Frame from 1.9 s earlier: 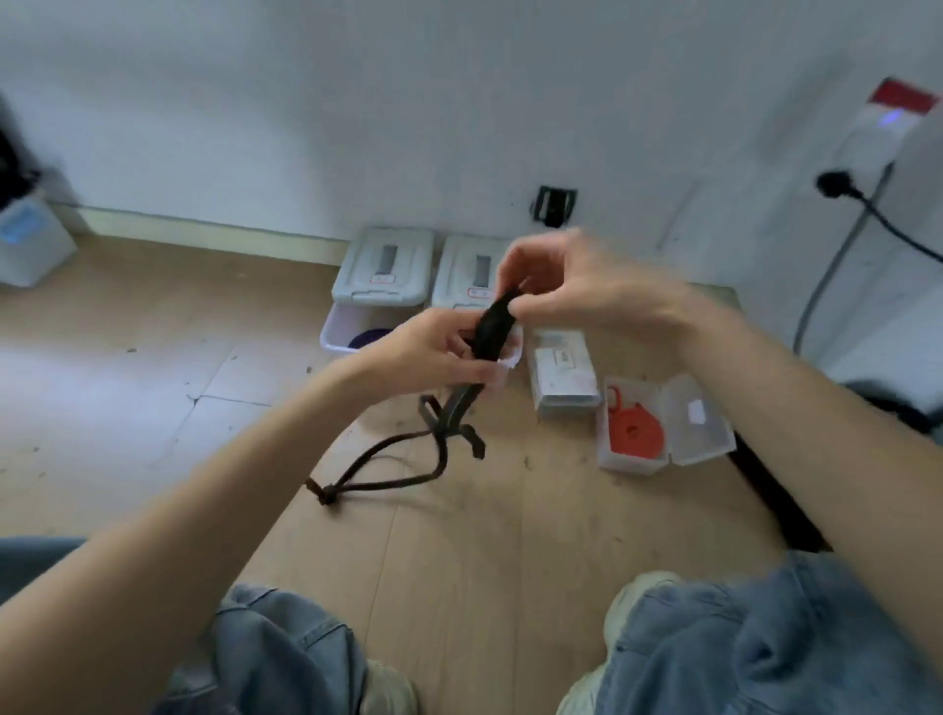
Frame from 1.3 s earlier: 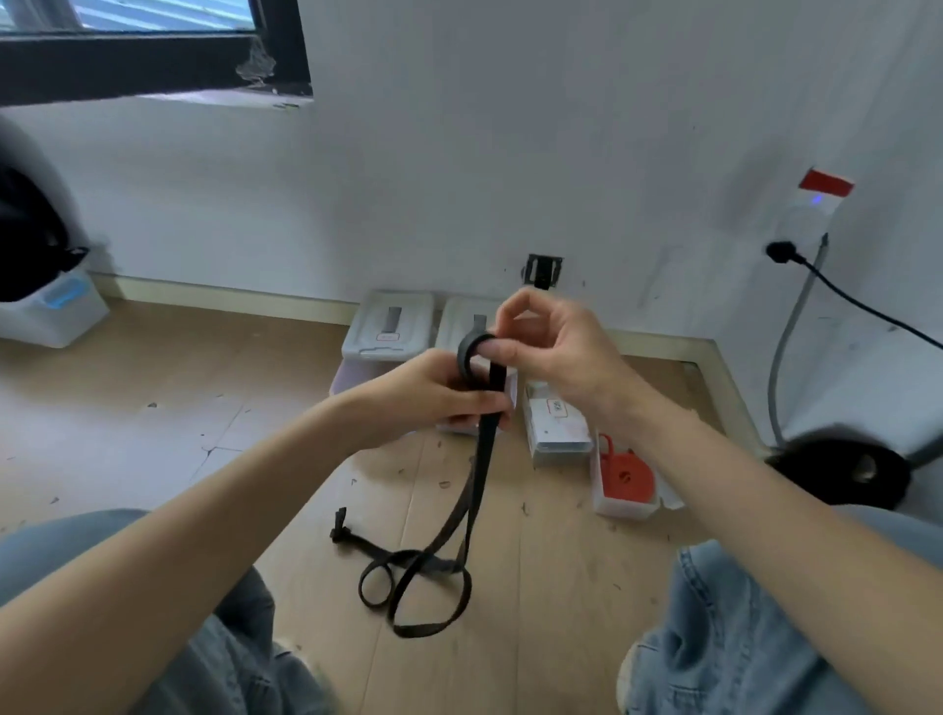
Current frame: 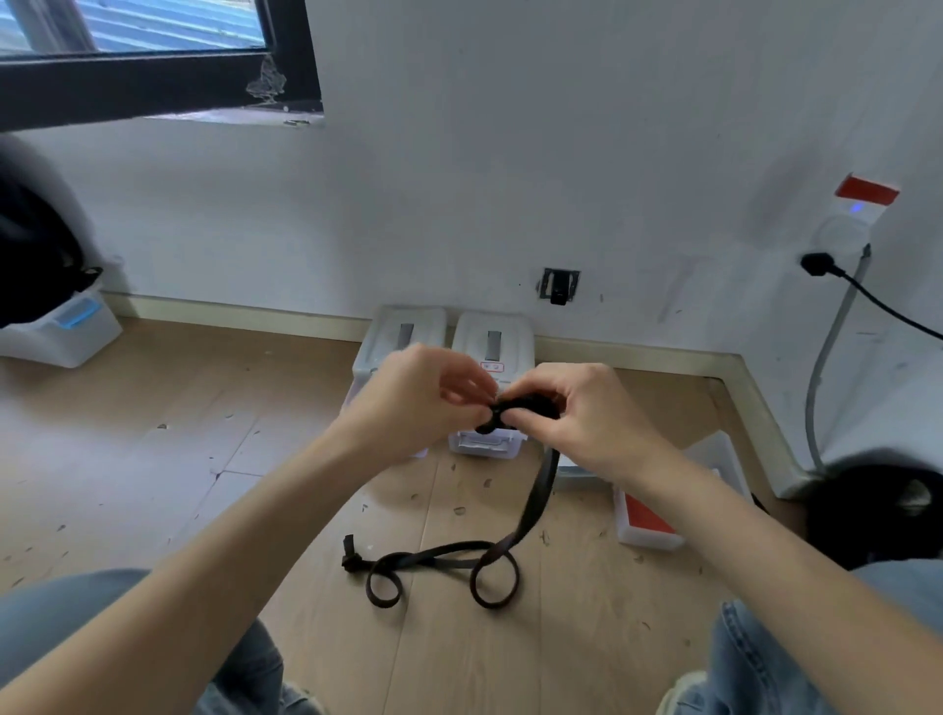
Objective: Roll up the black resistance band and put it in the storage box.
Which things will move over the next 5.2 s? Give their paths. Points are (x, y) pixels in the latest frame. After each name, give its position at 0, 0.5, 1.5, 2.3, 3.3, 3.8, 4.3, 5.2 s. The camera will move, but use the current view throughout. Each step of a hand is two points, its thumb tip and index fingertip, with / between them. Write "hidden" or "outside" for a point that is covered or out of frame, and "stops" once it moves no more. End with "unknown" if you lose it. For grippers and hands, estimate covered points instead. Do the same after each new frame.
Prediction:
black resistance band: (523, 413) (521, 409) (518, 408) (498, 311) (548, 263) (528, 264) (538, 331) (548, 314)
left hand: (491, 415)/(503, 398) (511, 428)/(522, 415) (510, 421)/(516, 406) (482, 319)/(493, 315) (552, 284)/(552, 260) (517, 272)/(519, 257) (553, 359)/(555, 319) (540, 329)/(539, 304)
right hand: (500, 414)/(489, 401) (498, 405)/(509, 390) (514, 400)/(490, 375) (520, 363)/(530, 333) (567, 278)/(593, 247) (564, 311)/(579, 260) (554, 336)/(553, 299) (562, 324)/(587, 291)

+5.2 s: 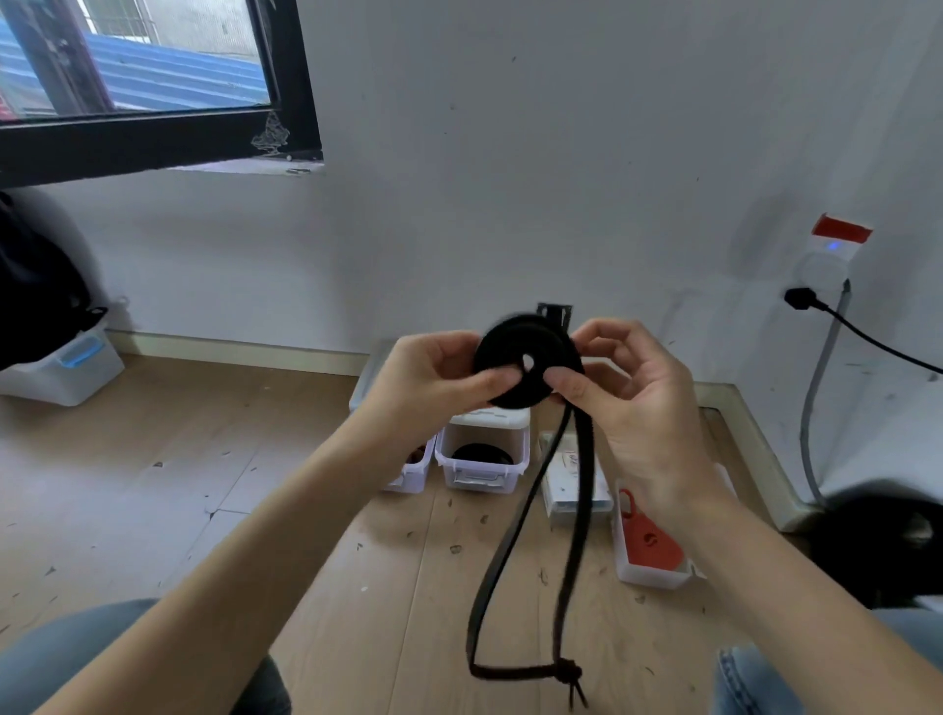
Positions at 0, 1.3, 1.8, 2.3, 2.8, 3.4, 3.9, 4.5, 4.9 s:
black resistance band: (528, 361) (495, 404) (513, 432) (542, 439) (486, 369) (497, 428) (501, 398) (483, 413) (511, 479)
left hand: (520, 375)/(520, 351) (482, 371)/(493, 364) (504, 411)/(518, 407) (515, 428)/(528, 410) (468, 348)/(477, 338) (509, 377)/(515, 378) (498, 361)/(502, 356) (493, 343)/(499, 352) (550, 426)/(562, 401)
right hand: (540, 371)/(563, 340) (529, 409)/(539, 381) (527, 410)/(516, 374) (539, 411)/(524, 383) (554, 395)/(553, 376) (522, 410)/(538, 386) (535, 404)/(549, 374) (543, 438)/(553, 412) (551, 451)/(545, 419)

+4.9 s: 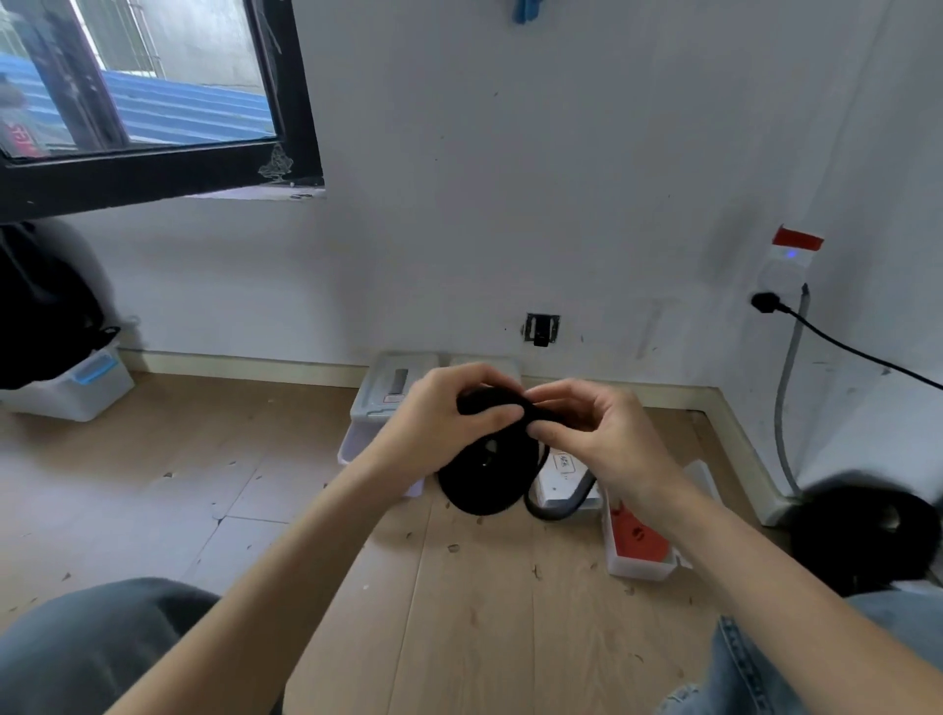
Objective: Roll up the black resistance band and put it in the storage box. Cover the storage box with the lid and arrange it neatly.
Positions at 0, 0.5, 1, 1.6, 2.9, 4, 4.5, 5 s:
black resistance band: (489, 454) (489, 386) (533, 431) (581, 402) (494, 449) (468, 486) (469, 476) (469, 476)
clear storage box with grey latches: (474, 472) (474, 472) (474, 472) (474, 472) (472, 450) (480, 455) (477, 513) (477, 513)
white lid with grey handle: (494, 366) (494, 366) (494, 366) (494, 366) (494, 366) (494, 366) (494, 366) (467, 357)
left hand: (522, 409)/(531, 387) (476, 309)/(488, 300) (542, 384)/(539, 378) (564, 355)/(567, 365) (453, 471)/(461, 452) (446, 485)/(449, 468) (442, 422)/(441, 409) (434, 396)/(436, 399)
right hand: (524, 431)/(517, 402) (539, 384)/(551, 359) (547, 417)/(551, 385) (588, 405)/(608, 382) (503, 443)/(516, 440) (467, 476)/(476, 455) (518, 403)/(517, 402) (517, 398)/(523, 378)

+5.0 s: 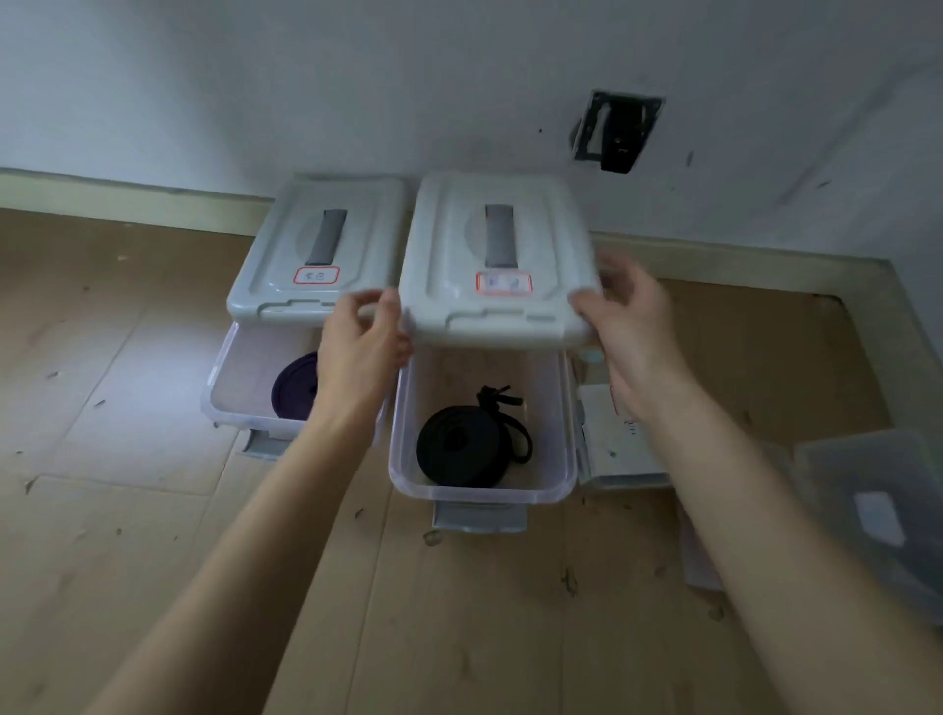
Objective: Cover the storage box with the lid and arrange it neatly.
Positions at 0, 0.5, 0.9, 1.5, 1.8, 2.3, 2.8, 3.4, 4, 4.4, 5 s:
white lid with grey handle: (498, 254) (480, 378) (481, 377) (480, 376) (486, 378) (486, 378) (501, 338) stops
white lid with grey handle: (323, 246) (323, 246) (323, 246) (323, 246) (323, 246) (323, 246) (322, 244) (320, 322) (306, 376) (303, 374) (311, 376)
left hand: (387, 289)/(394, 291) (402, 428)/(390, 391) (420, 458)/(425, 402) (433, 406)/(438, 363) (477, 370)/(471, 319) (477, 371)/(472, 321) (282, 293)/(252, 254) (217, 371)/(216, 339) (227, 420)/(207, 413) (269, 444)/(246, 382) (287, 392)/(274, 340)
right hand: (570, 294)/(589, 250) (540, 440)/(557, 382) (476, 530)/(462, 413) (462, 446)/(464, 400) (481, 289)/(511, 251) (483, 285)/(499, 261) (402, 290)/(416, 253) (349, 393)/(365, 345) (361, 435)/(360, 379) (308, 523)/(271, 420) (295, 387)/(304, 346)

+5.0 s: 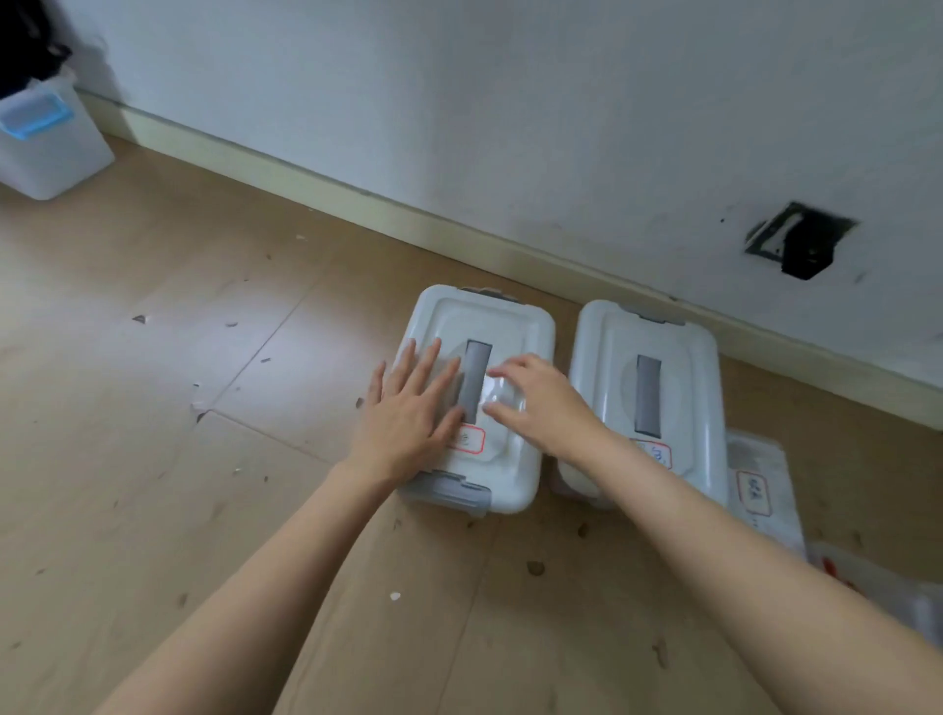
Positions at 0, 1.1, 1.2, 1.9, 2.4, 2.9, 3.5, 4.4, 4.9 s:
clear storage box with grey latches: (597, 494) (597, 494) (597, 494) (597, 494) (620, 411) (608, 405) stops
white lid with grey handle: (647, 398) (647, 398) (647, 398) (647, 398) (617, 382) stops
clear storage box with grey latches: (449, 495) (449, 488) (473, 459) (684, 472) (642, 354) (659, 353) stops
white lid with grey handle: (471, 391) (462, 372) (489, 330) (716, 354) (698, 257) stops
small translucent hinged box with red band: (869, 590) (869, 590) (869, 590) (869, 590) (869, 590) (869, 590) (846, 647) (801, 602) (873, 535)
left hand: (462, 403)/(455, 352) (392, 414)/(402, 389) (410, 374)/(425, 353) (600, 465)/(575, 438) (627, 369)/(571, 336) (714, 532)/(674, 477) (831, 642)/(813, 612) (838, 616)/(795, 612) (852, 589)/(840, 574)
right hand: (475, 401)/(481, 365) (498, 452)/(548, 382) (535, 419)/(592, 343) (825, 519)/(772, 485) (706, 365)/(679, 364) (874, 558)/(888, 531) outside (856, 703)/(886, 623) (924, 596)/outside

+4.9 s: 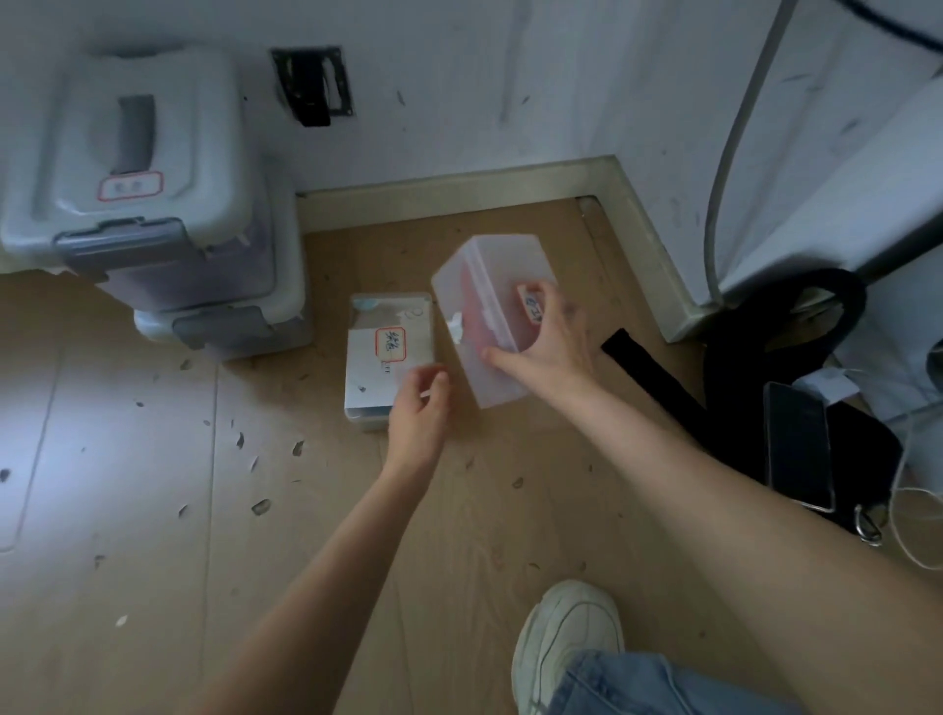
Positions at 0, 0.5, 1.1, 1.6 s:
small translucent hinged box with red band: (498, 314) (384, 325) outside outside
small flat box with white labelled top: (389, 357) (385, 411) (236, 138) (48, 94)
left hand: (439, 372)/(445, 364) (330, 348)/(345, 351) outside outside
right hand: (480, 347)/(527, 281) (390, 347)/(423, 351) outside/(224, 2) outside

